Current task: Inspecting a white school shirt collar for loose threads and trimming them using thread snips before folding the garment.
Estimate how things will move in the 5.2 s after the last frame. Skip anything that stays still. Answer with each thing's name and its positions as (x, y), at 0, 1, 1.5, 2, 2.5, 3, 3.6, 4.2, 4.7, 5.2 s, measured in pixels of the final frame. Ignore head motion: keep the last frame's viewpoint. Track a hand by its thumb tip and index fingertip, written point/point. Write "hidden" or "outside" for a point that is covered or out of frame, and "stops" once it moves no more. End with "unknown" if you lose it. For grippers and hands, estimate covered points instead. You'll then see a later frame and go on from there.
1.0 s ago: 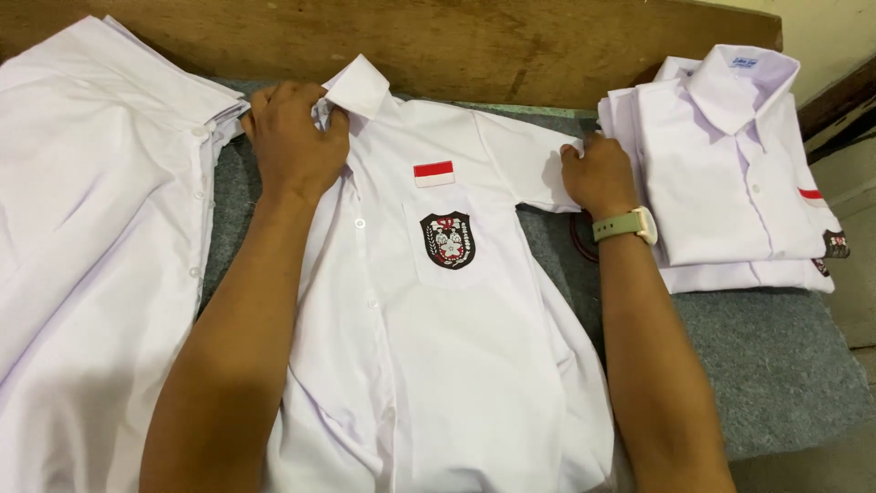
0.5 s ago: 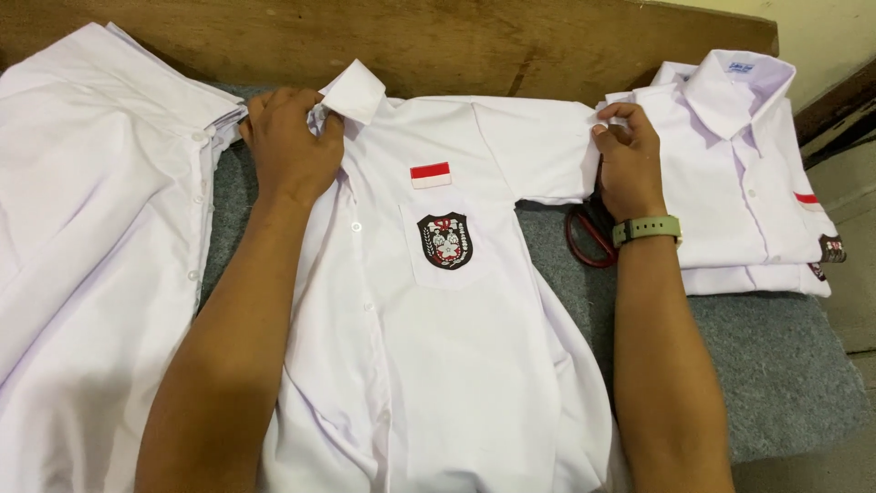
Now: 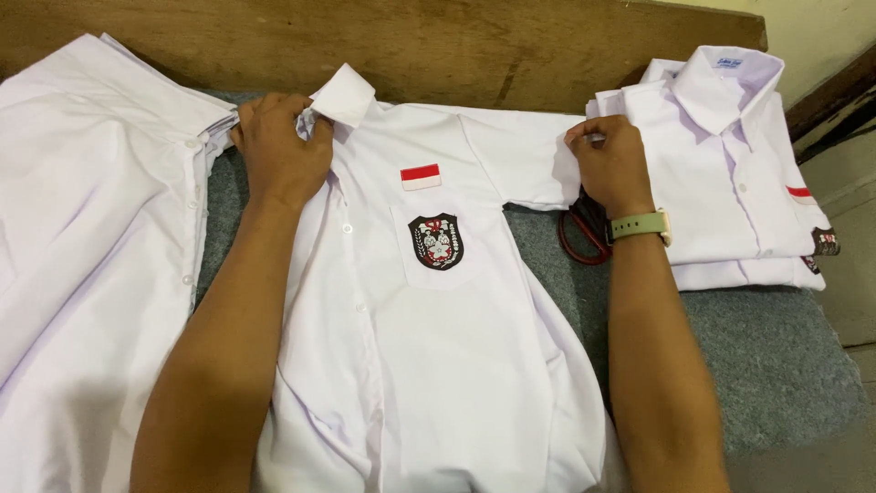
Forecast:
left hand: (321, 121)/(319, 113) (323, 122)/(321, 114) (322, 124)/(321, 118) (326, 116)/(327, 116) (328, 117)/(331, 112) (340, 113)/(315, 74) (380, 215)/(348, 178) (368, 229)/(355, 228) (370, 205)/(377, 207) (409, 272)/(387, 294)
right hand: (577, 137)/(568, 141) (586, 131)/(582, 137) (597, 121)/(600, 96) (547, 154)/(570, 152) (603, 117)/(618, 107) (522, 149)/(517, 138) (566, 110)/(568, 111) (497, 145)/(490, 138) (450, 198)/(449, 183) (445, 197)/(448, 180)

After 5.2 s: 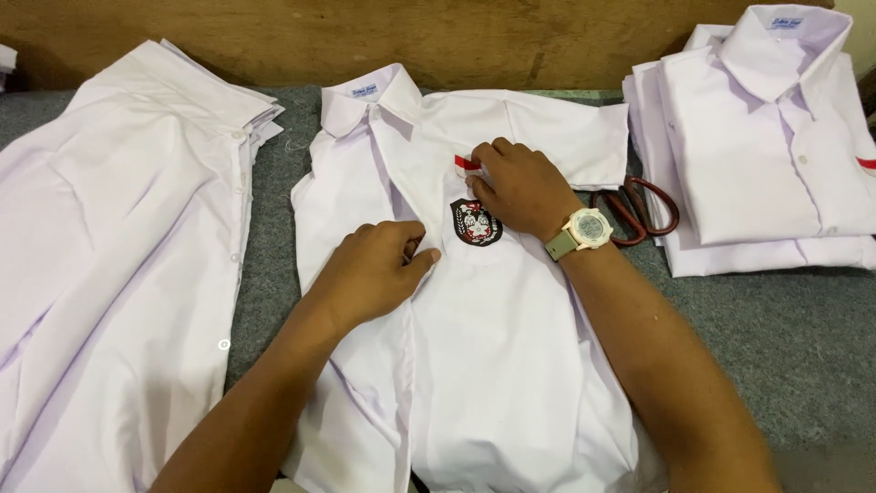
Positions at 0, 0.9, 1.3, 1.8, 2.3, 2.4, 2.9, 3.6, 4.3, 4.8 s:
left hand: (435, 251)/(414, 273) (469, 341)/(460, 373) (470, 336)/(465, 364) (456, 400)/(425, 416) (418, 429)/(430, 438) (439, 412)/(438, 422) (469, 360)/(452, 384) (475, 368)/(429, 418) (489, 390)/(397, 393) (463, 380)/(413, 398)
right hand: (474, 180)/(477, 164) (476, 177)/(477, 164) (477, 178)/(477, 162) (477, 179)/(478, 166) (478, 178)/(479, 168) (478, 178)/(478, 167) (446, 193)/(439, 183) (406, 218)/(435, 244) (411, 212)/(444, 234) (407, 216)/(438, 236)

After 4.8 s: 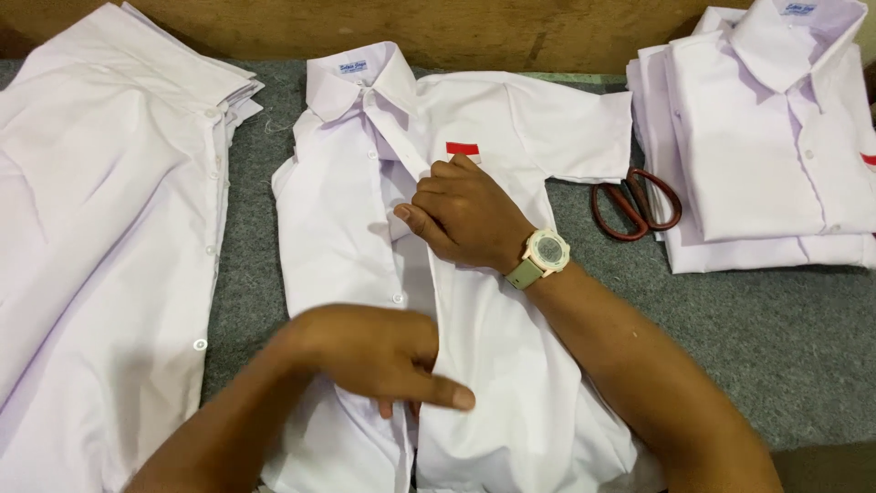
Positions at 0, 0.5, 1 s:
left hand: (460, 385)/(407, 403) (393, 167)/(401, 192) (382, 153)/(397, 167)
right hand: (400, 208)/(433, 229) (368, 275)/(408, 266) (345, 327)/(406, 304)

